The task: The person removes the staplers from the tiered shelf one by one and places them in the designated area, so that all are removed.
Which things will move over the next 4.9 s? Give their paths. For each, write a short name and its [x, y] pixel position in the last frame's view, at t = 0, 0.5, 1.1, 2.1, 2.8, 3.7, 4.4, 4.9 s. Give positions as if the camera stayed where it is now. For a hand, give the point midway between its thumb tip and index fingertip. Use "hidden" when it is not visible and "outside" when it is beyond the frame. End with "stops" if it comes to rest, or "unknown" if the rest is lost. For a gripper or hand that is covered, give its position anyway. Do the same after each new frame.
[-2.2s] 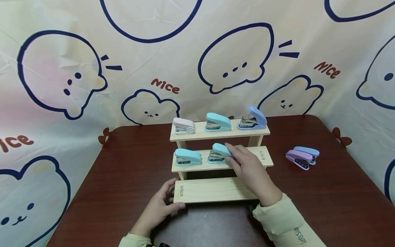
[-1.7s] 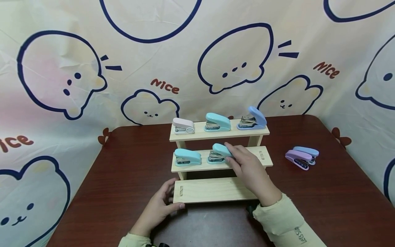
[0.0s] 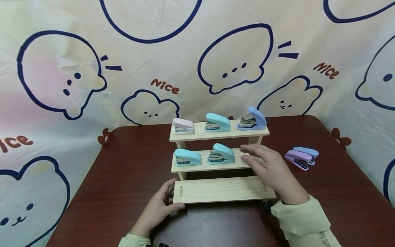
small blue stapler: [307, 154] [307, 154] [307, 154] [307, 154] [307, 154] [316, 158] [324, 159] [326, 156]
right hand: [237, 151] [248, 146] [272, 144] [298, 144] [301, 151] [317, 153] [326, 160] [330, 157]

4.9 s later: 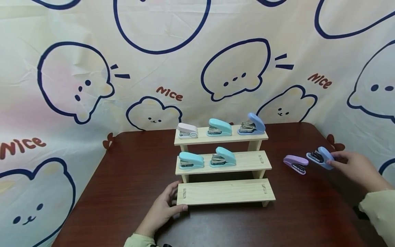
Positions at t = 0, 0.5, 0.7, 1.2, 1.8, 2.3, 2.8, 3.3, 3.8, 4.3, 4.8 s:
small blue stapler: [320, 158] [318, 152] [313, 152] [295, 151] [269, 153] [260, 154] stops
right hand: [326, 161] [323, 154] [318, 152] [302, 150] [274, 151] [263, 151] [260, 152] [259, 153] [259, 153] [260, 152] [270, 153]

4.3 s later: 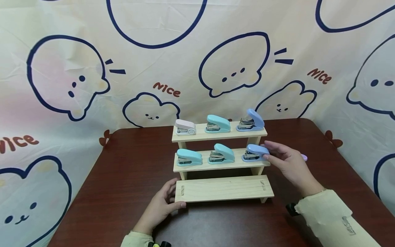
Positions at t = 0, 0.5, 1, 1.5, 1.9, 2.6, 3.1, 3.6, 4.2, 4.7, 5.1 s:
purple stapler: [304, 158] [304, 158] [304, 158] [304, 158] [291, 161] [290, 162] [286, 162] [285, 161] [285, 159] [284, 166] [281, 168]
right hand: [259, 149] [269, 150] [281, 149] [291, 149] [292, 155] [290, 158] [287, 159] [288, 161] [286, 155] [289, 162] [290, 168]

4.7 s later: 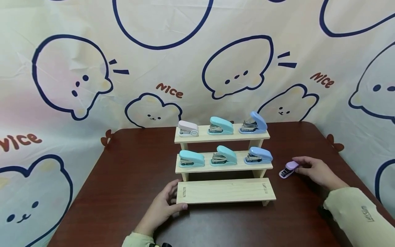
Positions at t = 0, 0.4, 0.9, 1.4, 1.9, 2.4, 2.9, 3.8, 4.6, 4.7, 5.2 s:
purple stapler: [289, 169] [288, 171] [289, 175] [291, 173] [290, 176] [276, 182] [260, 184] [226, 187] [203, 188] [202, 188] hidden
right hand: [290, 165] [291, 171] [293, 177] [294, 175] [296, 177] [282, 184] [266, 186] [230, 189] [209, 190] [207, 190] unknown

